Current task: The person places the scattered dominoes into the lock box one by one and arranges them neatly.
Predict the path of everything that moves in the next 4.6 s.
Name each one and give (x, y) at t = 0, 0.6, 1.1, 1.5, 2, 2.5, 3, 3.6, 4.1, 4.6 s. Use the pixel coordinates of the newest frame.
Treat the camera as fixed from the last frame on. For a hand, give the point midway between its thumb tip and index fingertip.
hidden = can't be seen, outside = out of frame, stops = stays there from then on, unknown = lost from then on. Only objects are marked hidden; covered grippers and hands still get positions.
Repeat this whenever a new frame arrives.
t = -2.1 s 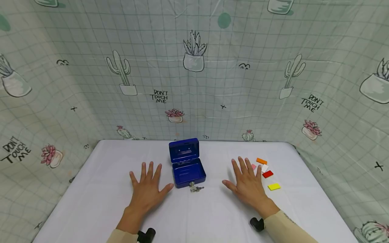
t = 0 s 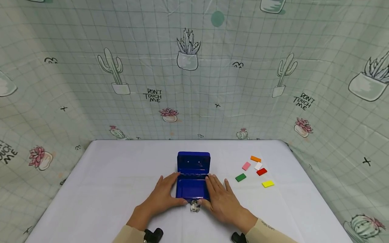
green domino: (241, 178) (241, 178) (241, 178) (241, 178) (241, 178) (241, 176) (240, 175) (238, 175) (225, 172) (200, 176)

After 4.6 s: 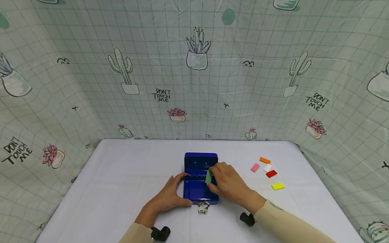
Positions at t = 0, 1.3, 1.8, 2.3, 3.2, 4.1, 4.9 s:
green domino: (208, 177) (189, 186) stops
right hand: (210, 177) (190, 185) (189, 186) (189, 186) (189, 186) (216, 177) (255, 165)

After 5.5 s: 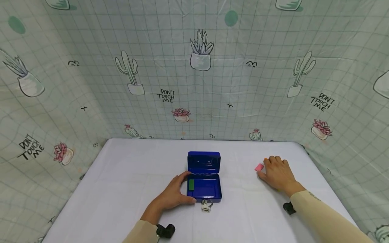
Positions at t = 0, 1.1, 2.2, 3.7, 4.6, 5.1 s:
pink domino: (259, 167) (258, 166) (249, 164) (217, 172) (199, 182) (197, 184)
right hand: (263, 168) (260, 165) (252, 164) (220, 172) (201, 181) (200, 183)

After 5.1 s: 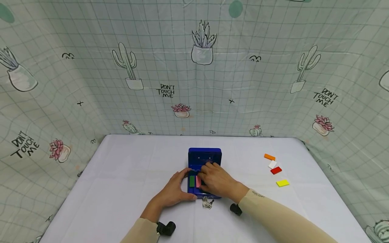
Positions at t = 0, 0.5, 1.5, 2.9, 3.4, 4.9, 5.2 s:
right hand: (200, 180) (200, 180) (200, 181) (230, 173) (264, 177) (275, 182) (276, 183)

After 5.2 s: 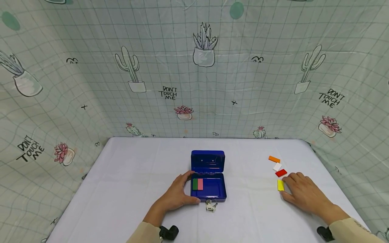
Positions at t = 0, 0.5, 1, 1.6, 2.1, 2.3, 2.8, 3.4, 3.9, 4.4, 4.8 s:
yellow domino: (281, 185) (278, 184) (271, 181) (261, 178) (241, 177) (231, 176) (212, 179) (207, 184) stops
right hand: (281, 186) (279, 184) (273, 180) (262, 178) (244, 176) (233, 175) (215, 179) (210, 183) stops

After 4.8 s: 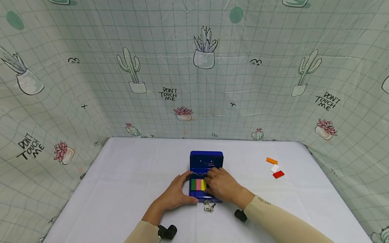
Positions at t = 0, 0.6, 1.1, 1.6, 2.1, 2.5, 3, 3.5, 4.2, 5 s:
right hand: (206, 184) (206, 184) (210, 182) (230, 176) (256, 170) (273, 171) (281, 175) (281, 175) (280, 173) (277, 172)

